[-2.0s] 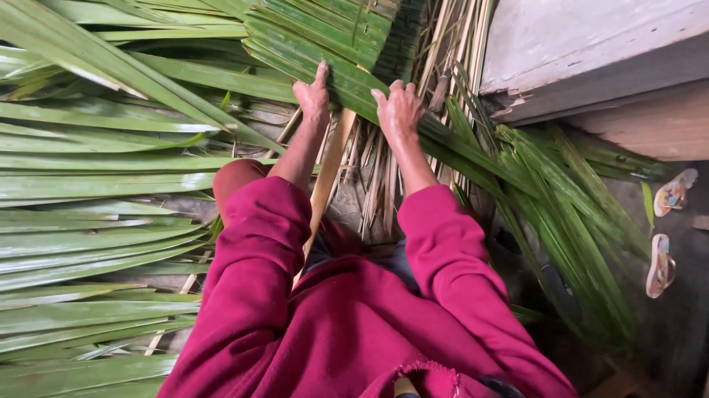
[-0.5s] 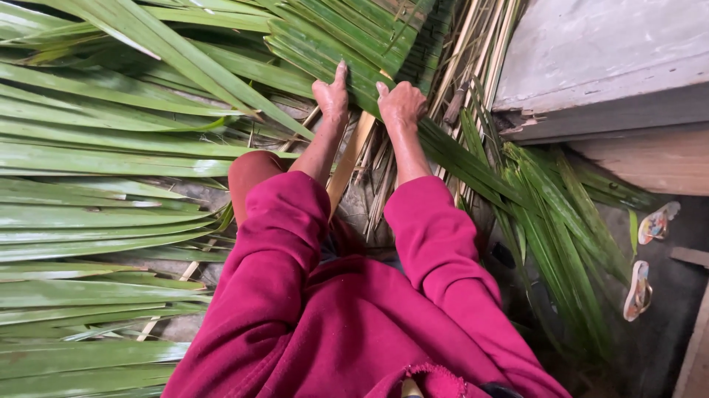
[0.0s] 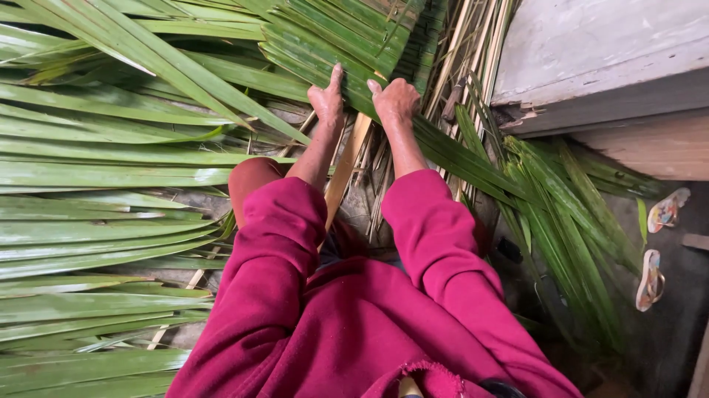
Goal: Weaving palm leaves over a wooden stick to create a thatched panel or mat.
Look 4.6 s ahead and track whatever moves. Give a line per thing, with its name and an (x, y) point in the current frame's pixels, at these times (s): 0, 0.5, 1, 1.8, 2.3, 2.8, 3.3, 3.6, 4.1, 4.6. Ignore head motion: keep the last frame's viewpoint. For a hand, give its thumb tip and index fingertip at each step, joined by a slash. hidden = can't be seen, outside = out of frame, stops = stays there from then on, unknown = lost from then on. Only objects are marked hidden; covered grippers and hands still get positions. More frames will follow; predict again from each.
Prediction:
long green palm leaf: (360, 88) (366, 99) (364, 99) (362, 99) (366, 104) (367, 104) (367, 96) (366, 85) (342, 76) (335, 78)
left hand: (338, 66)/(337, 88) (366, 86)/(351, 93) (355, 78)/(350, 93) (352, 79)/(343, 100) (364, 87)/(352, 95) (366, 88)/(355, 93) (369, 78)/(362, 87) (372, 78)/(362, 88) (370, 82)/(350, 100) (360, 91)/(350, 104)
right hand: (372, 82)/(390, 104) (376, 91)/(388, 99) (376, 92)/(389, 102) (373, 91)/(388, 101) (375, 90)/(387, 100) (376, 93)/(391, 105) (378, 83)/(391, 96) (378, 81)/(389, 89) (372, 77)/(381, 79) (369, 79)/(376, 81)

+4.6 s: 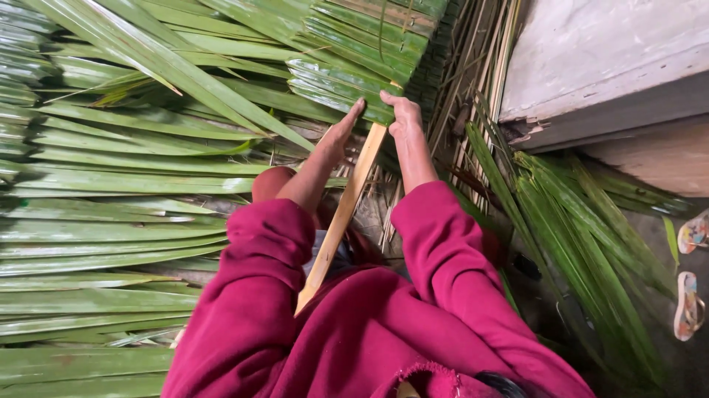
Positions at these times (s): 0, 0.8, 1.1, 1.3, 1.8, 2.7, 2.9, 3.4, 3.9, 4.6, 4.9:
long green palm leaf: (346, 93) (355, 94) (360, 94) (357, 95) (357, 95) (353, 98) (351, 97) (356, 101) (354, 107) (357, 87) (358, 84)
thatched palm panel on a wooden stick: (371, 39) (388, 41) (392, 42) (389, 46) (388, 47) (382, 37) (382, 37) (387, 39) (382, 39) (381, 34) (383, 31)
left hand: (368, 103)/(360, 117) (324, 68)/(325, 70) (331, 71)/(331, 83) (329, 64)/(329, 72) (323, 62)/(330, 74) (331, 73)/(325, 86) (327, 80)/(324, 94) (325, 86)/(336, 105) (322, 93)/(335, 107) (329, 67)/(331, 89) (330, 65)/(333, 89)
right hand: (379, 93)/(387, 95) (396, 104)/(394, 102) (398, 106)/(397, 101) (396, 106)/(395, 103) (396, 106)/(396, 102) (400, 106)/(406, 110) (409, 94)/(427, 84) (418, 95)/(416, 80) (420, 108)/(422, 75) (411, 99)/(411, 98) (410, 95)/(410, 95)

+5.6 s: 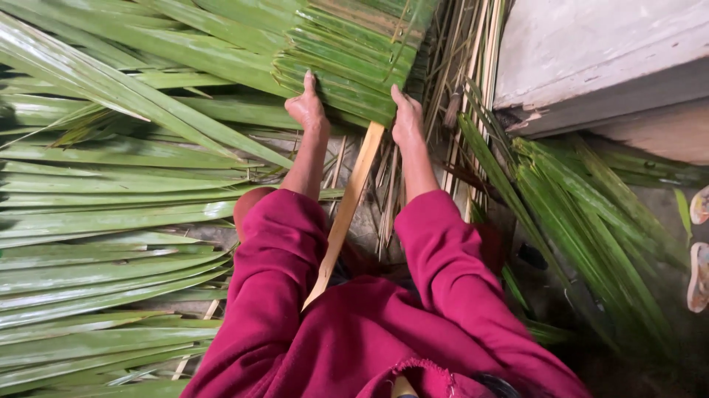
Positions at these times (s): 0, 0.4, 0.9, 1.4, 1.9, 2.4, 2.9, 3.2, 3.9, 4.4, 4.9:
long green palm leaf: (341, 97) (342, 94) (329, 86) (330, 90) (327, 91) stops
thatched palm panel on a wooden stick: (359, 46) (359, 43) (360, 44) (357, 43) (354, 44) (359, 35) (361, 29) (360, 30) (359, 36) stops
thin green stitching strip: (401, 27) (401, 27) (401, 27) (401, 27) (401, 27) outside outside outside (438, 11) (422, 21) (376, 83)
left hand: (309, 73)/(316, 90) (312, 64)/(315, 93) (349, 76)/(352, 92) (366, 81)/(357, 94) (363, 83)/(352, 99) (359, 83)/(358, 94) (361, 82)/(360, 96) (360, 80)/(362, 93) (361, 82)/(355, 98) (362, 82)/(356, 96) (358, 85)/(353, 99)
right hand: (396, 89)/(388, 90) (383, 85)/(405, 89) (386, 85)/(389, 82) (378, 80)/(391, 82) (368, 85)/(384, 82) (406, 47)/(413, 27) (401, 22)/(402, 26) (412, 38)/(406, 39) (383, 69)/(388, 69) (378, 75)/(382, 73) (377, 78)/(381, 70)

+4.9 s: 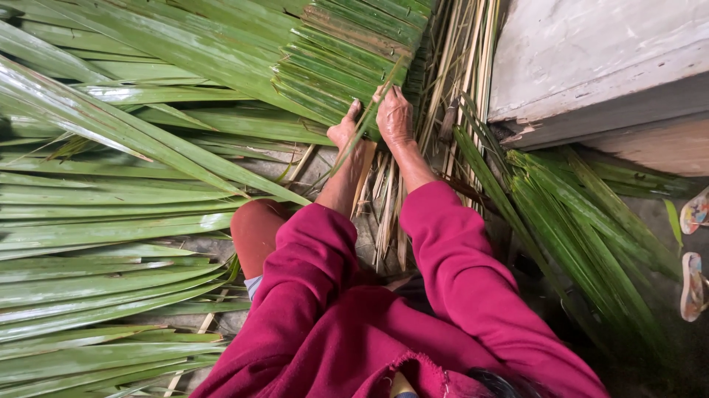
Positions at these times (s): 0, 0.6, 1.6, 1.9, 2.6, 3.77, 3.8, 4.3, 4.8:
thin green stitching strip: (374, 102) (364, 115) (361, 98) (367, 102) (366, 103) (363, 102) (363, 102) (369, 109) (383, 95)
left hand: (356, 103)/(351, 116) (354, 102)/(350, 114) (360, 90)/(352, 104) (361, 91)/(352, 107) (362, 98)/(354, 111) (356, 93)/(351, 110) (357, 93)/(351, 110) (353, 101)/(351, 114) (347, 105)/(340, 122)
right hand: (374, 96)/(378, 89) (371, 99)/(380, 102) (385, 140)/(385, 132) (376, 120)/(375, 115) (373, 121)/(375, 115) (378, 113)/(380, 105) (378, 113)/(381, 105) (361, 118)/(365, 114) (369, 119)/(370, 124)

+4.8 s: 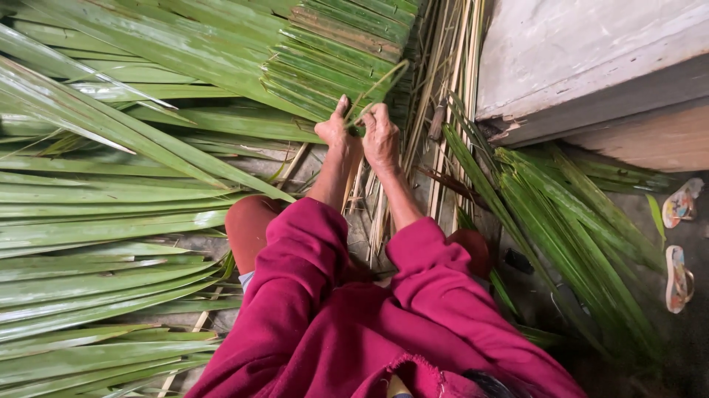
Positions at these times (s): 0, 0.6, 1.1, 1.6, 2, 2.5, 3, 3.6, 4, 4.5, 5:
thin green stitching strip: (379, 84) (397, 98) (370, 88) (359, 94) (367, 82) (365, 85) (366, 83) (368, 81) (369, 79) (370, 76) (360, 73)
left hand: (342, 97)/(335, 114) (342, 97)/(343, 108) (340, 95)/(342, 105) (343, 99)/(337, 111) (342, 93)/(336, 108) (343, 95)/(336, 107) (339, 98)/(332, 112) (339, 121)/(351, 83) (339, 123)/(352, 88) stops
right hand: (365, 109)/(366, 115) (443, 62)/(443, 53) (370, 71)/(368, 65) (359, 83)/(359, 82) (359, 119)/(363, 104) (350, 118)/(356, 127) (348, 119)/(347, 111) (350, 114)/(351, 106) (352, 118)/(349, 111) (348, 119)/(350, 118) (349, 119)/(351, 120)

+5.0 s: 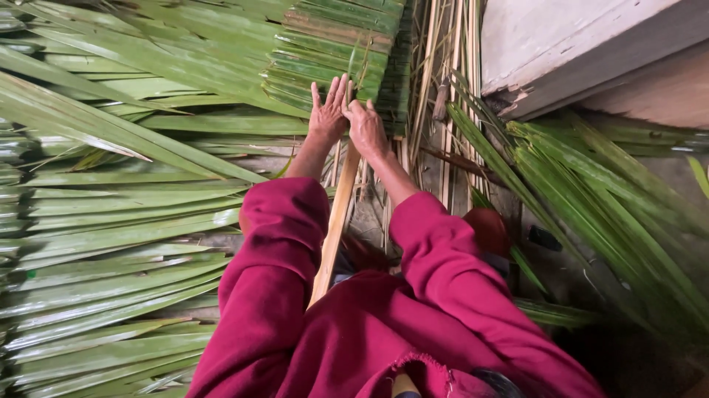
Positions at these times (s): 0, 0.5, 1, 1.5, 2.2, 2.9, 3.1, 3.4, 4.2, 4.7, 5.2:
thin green stitching strip: (354, 64) (355, 51) (347, 41) (342, 40) (355, 47) (355, 46) (356, 49) (352, 45) (335, 50) (338, 54) (336, 46)
right hand: (349, 113)/(351, 114) (342, 112)/(348, 115) (340, 113)/(346, 116) (336, 114)/(341, 116) (337, 120)/(342, 116) (339, 112)/(346, 113) (336, 114)/(342, 113) (340, 113)/(336, 113) (329, 134)/(336, 137) (330, 139)/(335, 142) (333, 141)/(334, 142)

